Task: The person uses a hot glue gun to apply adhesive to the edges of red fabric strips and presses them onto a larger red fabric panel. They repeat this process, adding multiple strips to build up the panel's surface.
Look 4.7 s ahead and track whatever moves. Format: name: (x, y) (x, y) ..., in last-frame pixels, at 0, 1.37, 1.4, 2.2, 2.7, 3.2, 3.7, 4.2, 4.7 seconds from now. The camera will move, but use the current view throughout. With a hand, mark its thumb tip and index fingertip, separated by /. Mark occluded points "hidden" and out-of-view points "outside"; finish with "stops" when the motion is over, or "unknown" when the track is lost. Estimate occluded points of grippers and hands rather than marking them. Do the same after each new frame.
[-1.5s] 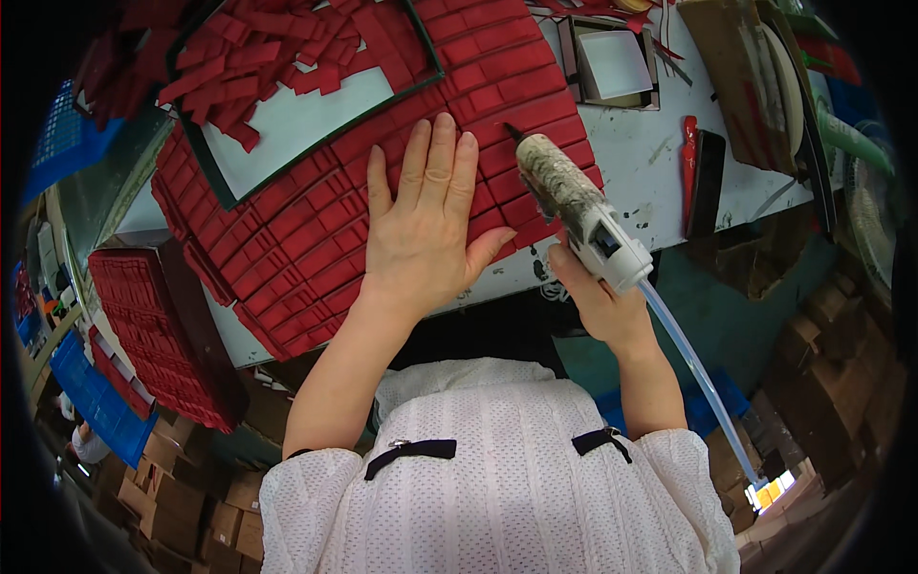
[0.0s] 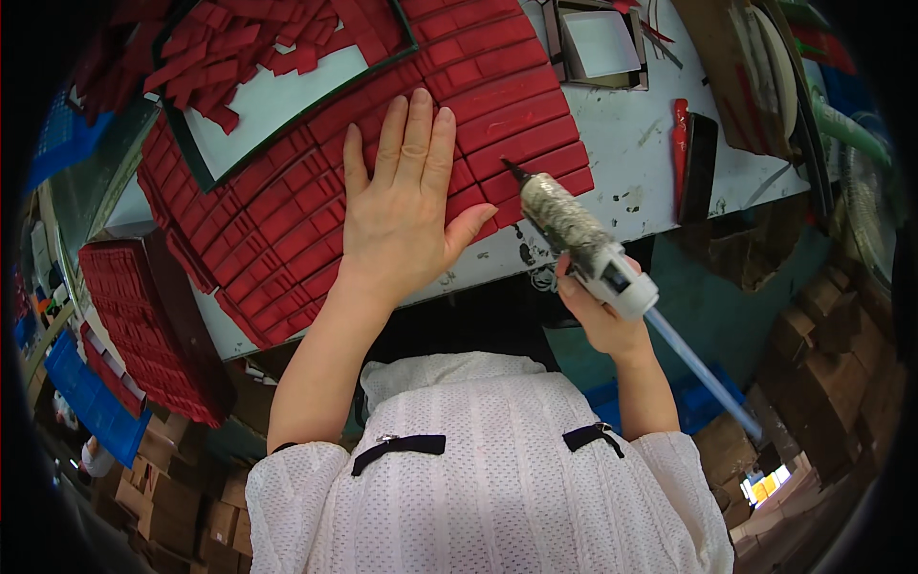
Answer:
hot glue gun: (585, 244) (623, 269) (621, 272) (698, 160) (627, 42) (644, 34) stops
black-rimmed tray of red strips: (280, 69) (280, 69) (280, 69) (280, 69) (294, 24) outside (365, 1) stops
right hand: (551, 285)/(567, 270) (583, 307)/(584, 285) (587, 308)/(587, 287) (702, 188)/(656, 164) (647, 48)/(662, 75) (490, 2)/outside (546, 83)/(550, 65) (614, 78)/(611, 74) (524, 83)/(553, 64)

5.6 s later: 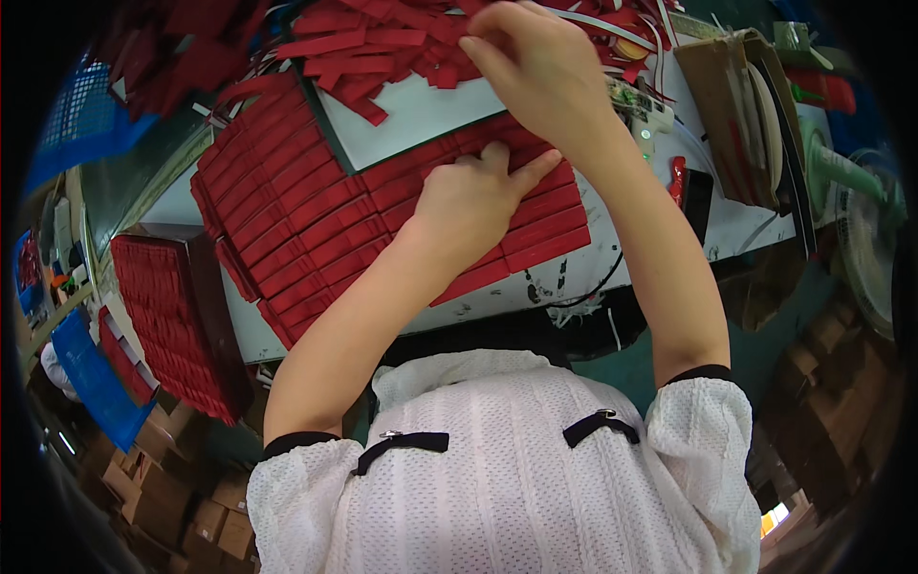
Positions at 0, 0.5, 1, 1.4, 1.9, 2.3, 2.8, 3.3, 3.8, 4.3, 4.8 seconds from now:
red fabric strip: hidden (461, 75) (531, 184) (527, 178) (519, 181) (528, 179) stops
red fabric strip: hidden hidden hidden hidden hidden hidden (398, 34) (515, 160) (547, 206) (543, 206) (539, 207)
left hand: (492, 194)/(548, 155) (468, 144)/(426, 88) (508, 185)/(489, 193) (498, 177)/(483, 186) (495, 195)/(479, 200) (487, 202)/(522, 172) (471, 231)/(508, 200) (462, 138)/(486, 169) (506, 202)/(499, 215) (511, 204)/(499, 219) (506, 218)/(491, 225)
right hand: (471, 40)/(489, 30) (515, 92)/(526, 85) (625, 159)/(620, 153) (583, 170)/(590, 161) (555, 170)/(572, 144) (565, 161)/(580, 142) (416, 36)/(430, 19) (564, 151)/(562, 147) (616, 180)/(628, 171) (563, 190)/(582, 172) (560, 190)/(576, 166)

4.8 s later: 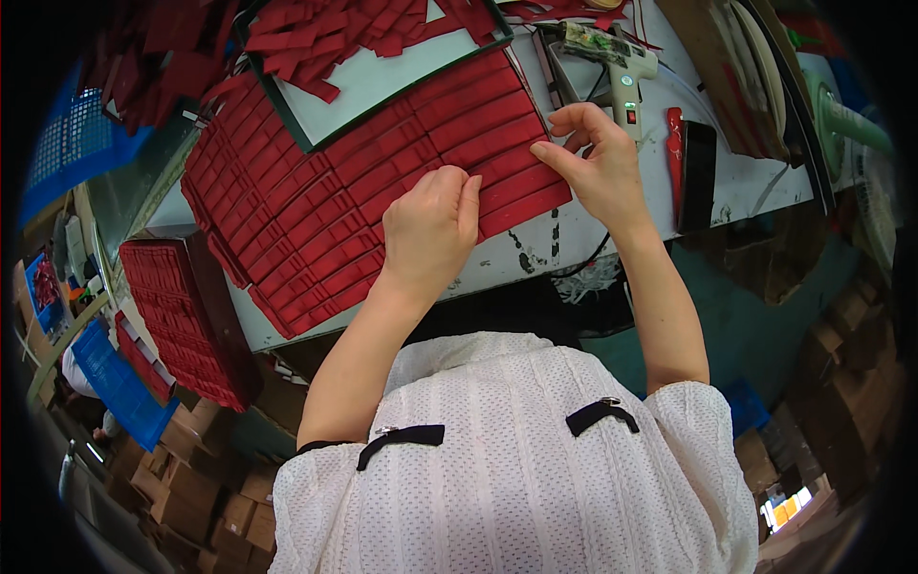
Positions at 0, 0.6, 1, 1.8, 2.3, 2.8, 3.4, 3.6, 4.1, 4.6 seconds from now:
red fabric strip: hidden hidden hidden (474, 119) (528, 185) (523, 179) stops
red fabric strip: hidden hidden hidden (365, 70) (365, 70) (365, 70) (365, 70) (365, 70) (363, 69) (516, 200)
left hand: (477, 181)/(463, 190) (483, 197)/(542, 152) (461, 226)/(495, 182) (440, 123)/(432, 115) (500, 193)/(484, 205) (498, 190)/(482, 203) (484, 197)/(471, 196) (478, 213)/(533, 179) (458, 213)/(469, 187) (473, 201)/(470, 222)
right hand: (536, 148)/(551, 121) (559, 57)/(567, 62) (357, 34)/(380, 7) (509, 122)/(524, 115) (617, 155)/(620, 145) (550, 166)/(568, 144) (544, 168)/(560, 138) (542, 127)/(563, 99) (391, 42)/(399, 28) (582, 158)/(597, 150)

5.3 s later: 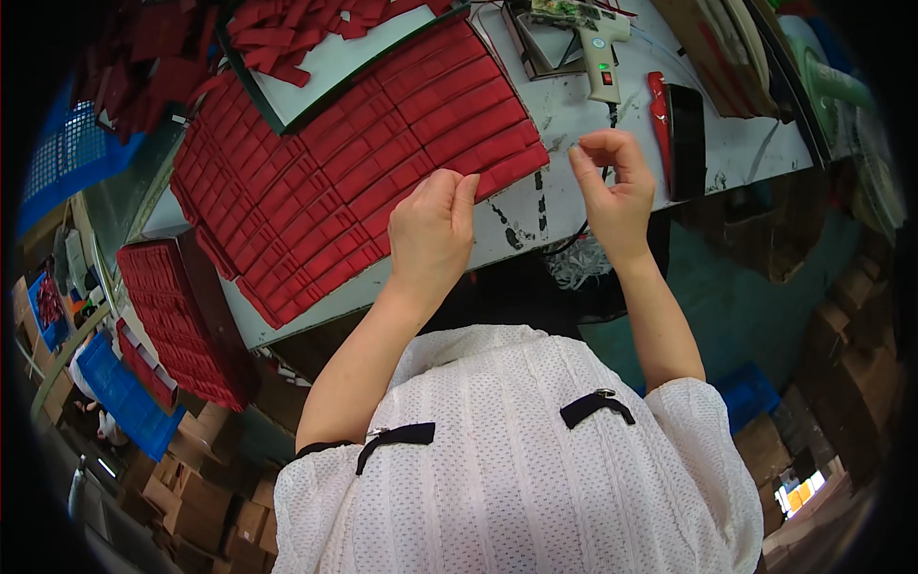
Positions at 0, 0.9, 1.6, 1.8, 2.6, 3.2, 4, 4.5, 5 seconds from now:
hot glue gun: (591, 22) (591, 22) (591, 22) (591, 22) (587, 20) (612, 23) (735, 236) (504, 272) (489, 264)
red fabric strip: (509, 169) (502, 172) (512, 150) (513, 159) hidden hidden (497, 175) stops
left hand: (473, 180)/(459, 196) (468, 191)/(456, 187) (512, 188)/(521, 144) (505, 200)/(505, 149) (569, 152)/(555, 81) (574, 148)/(549, 78) (513, 203)/(488, 118) (406, 240)/(363, 183) unknown
right hand: (569, 154)/(583, 144) (534, 156)/(547, 141) (535, 154)/(544, 138) (536, 135)/(545, 128) (588, 40)/(622, 44) (580, 56)/(609, 53) (706, 253)/(689, 202) (478, 315)/(476, 285) (468, 297)/(474, 284)

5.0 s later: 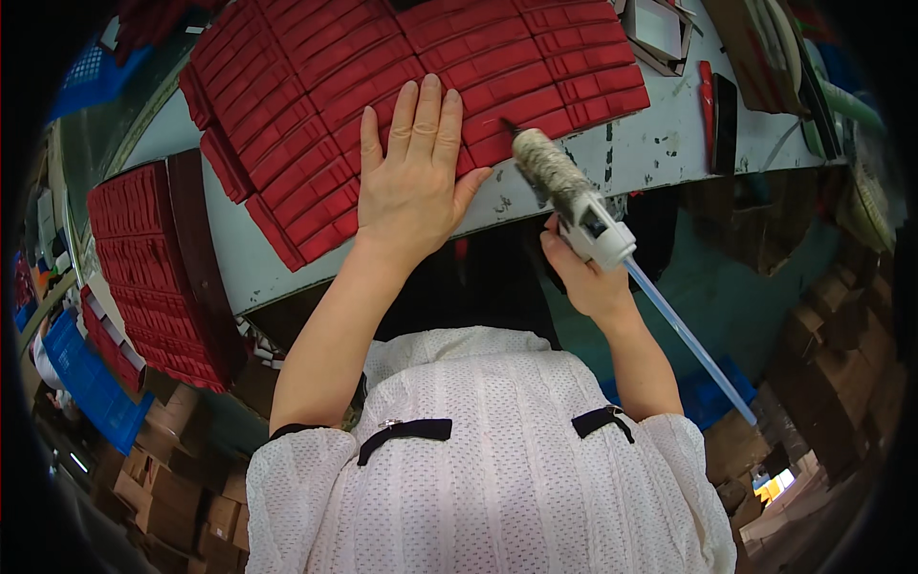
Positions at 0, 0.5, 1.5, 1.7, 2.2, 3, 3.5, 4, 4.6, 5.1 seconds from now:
hot glue gun: (577, 201) (610, 211) (724, 62) (681, 29) stops
red fabric strip: hidden hidden hidden hidden hidden outside (513, 131) (514, 113) stops
right hand: (546, 238)/(551, 225) (569, 260)/(569, 228) (725, 70)/(696, 71) (682, 49)/(678, 84) outside outside (658, 201)/(660, 179) (607, 166)/(618, 146) (544, 99)/(596, 55) (551, 95)/(585, 58)

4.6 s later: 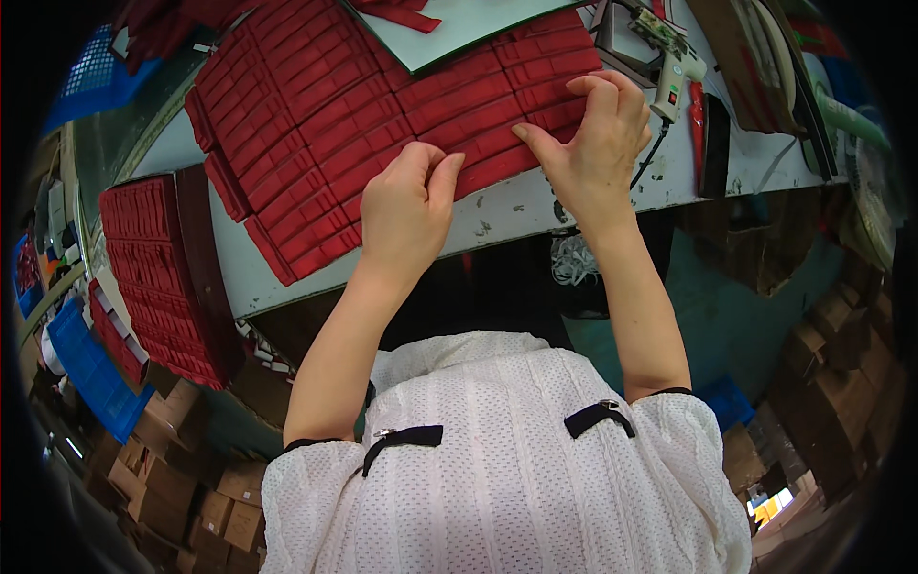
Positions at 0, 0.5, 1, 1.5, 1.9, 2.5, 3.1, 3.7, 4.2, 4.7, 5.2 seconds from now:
black-rimmed tray of red strips: (456, 9) (456, 9) (456, 9) (456, 9) (456, 9) (456, 9) (456, 9) (456, 9) (456, 9) outside outside
red fabric strip: hidden hidden hidden (500, 152) (501, 166) (490, 170) (497, 165) (487, 169) hidden hidden hidden
left hand: (454, 155)/(441, 172) (450, 157)/(453, 132) (444, 187)/(472, 151) (461, 160)/(453, 173) (467, 176)/(451, 184) (459, 181)/(444, 192) (459, 194)/(477, 164) (437, 219)/(473, 184) (552, 170)/(591, 117) (550, 179)/(587, 125) (557, 183)/(597, 123)
right hand: (522, 128)/(571, 83) (528, 124)/(560, 87) outside (546, 127)/(551, 121) (606, 147)/(627, 143) (522, 154)/(575, 104) (527, 152)/(572, 106) (519, 156)/(566, 106) (593, 34)/(632, 9) outside (707, 4)/(704, 26)

